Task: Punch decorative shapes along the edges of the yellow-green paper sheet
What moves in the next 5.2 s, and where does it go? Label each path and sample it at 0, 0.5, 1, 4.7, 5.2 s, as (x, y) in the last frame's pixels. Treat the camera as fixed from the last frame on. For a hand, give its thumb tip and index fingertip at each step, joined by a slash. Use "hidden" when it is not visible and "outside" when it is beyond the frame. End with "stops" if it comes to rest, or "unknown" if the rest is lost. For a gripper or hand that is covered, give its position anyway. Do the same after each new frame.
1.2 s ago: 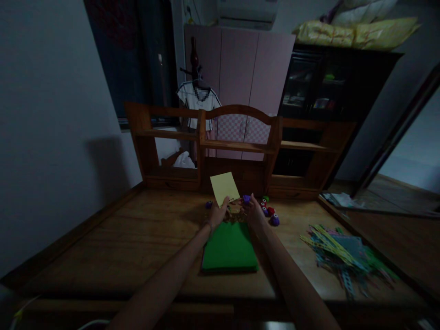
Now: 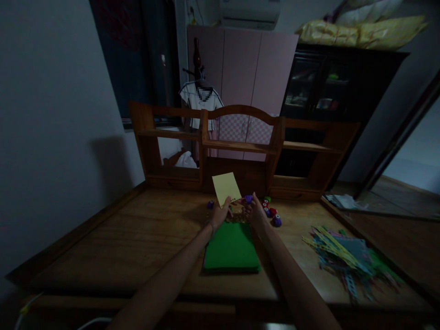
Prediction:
yellow-green paper sheet: (226, 188) (224, 187) (216, 185) (207, 186) (216, 187)
left hand: (231, 198)/(233, 203) (229, 197)/(233, 202) (222, 194)/(228, 201) (215, 192)/(220, 201) unknown

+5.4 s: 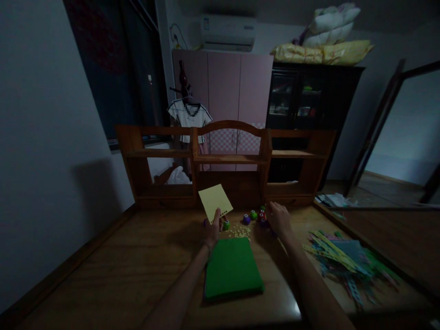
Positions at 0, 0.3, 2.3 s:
right hand: (269, 206)/(268, 209) (269, 212)/(269, 214) (273, 209)/(278, 220)

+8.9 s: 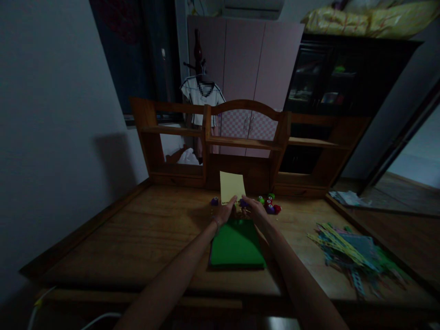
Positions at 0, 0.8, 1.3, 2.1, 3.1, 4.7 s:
yellow-green paper sheet: (232, 187) (233, 187) (234, 189) (226, 185) (227, 185) (223, 182)
purple craft punch: (243, 203) (242, 202) (244, 203) (251, 199) (256, 199) (246, 197)
left hand: (237, 197)/(239, 198) (237, 197)/(239, 197) (240, 197)/(242, 198) (232, 193)/(234, 211) (233, 194)/(236, 207) (229, 189)/(234, 200)
right hand: (243, 197)/(242, 202) (244, 199)/(241, 203) (245, 199)/(243, 203) (257, 192)/(247, 201) (261, 191)/(254, 202) (251, 194)/(249, 196)

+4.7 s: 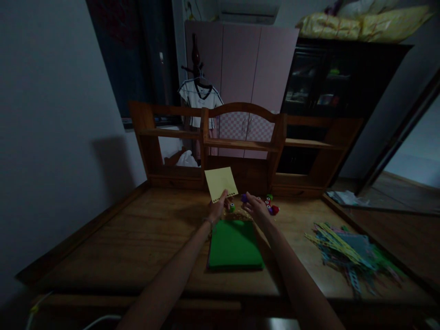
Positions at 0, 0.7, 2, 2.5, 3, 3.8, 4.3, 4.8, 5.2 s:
left hand: (227, 190)/(233, 202) (231, 193)/(233, 204) (235, 197)/(236, 205) (234, 197)/(234, 211) (234, 196)/(235, 209) (234, 196)/(234, 210) (235, 196)/(236, 207) stops

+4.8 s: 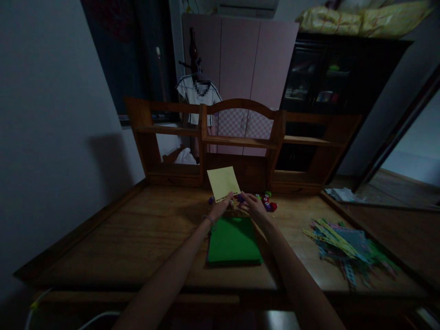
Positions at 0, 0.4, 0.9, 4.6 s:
left hand: (233, 193)/(235, 198) (233, 192)/(234, 201) (233, 194)/(234, 207) (235, 194)/(237, 195)

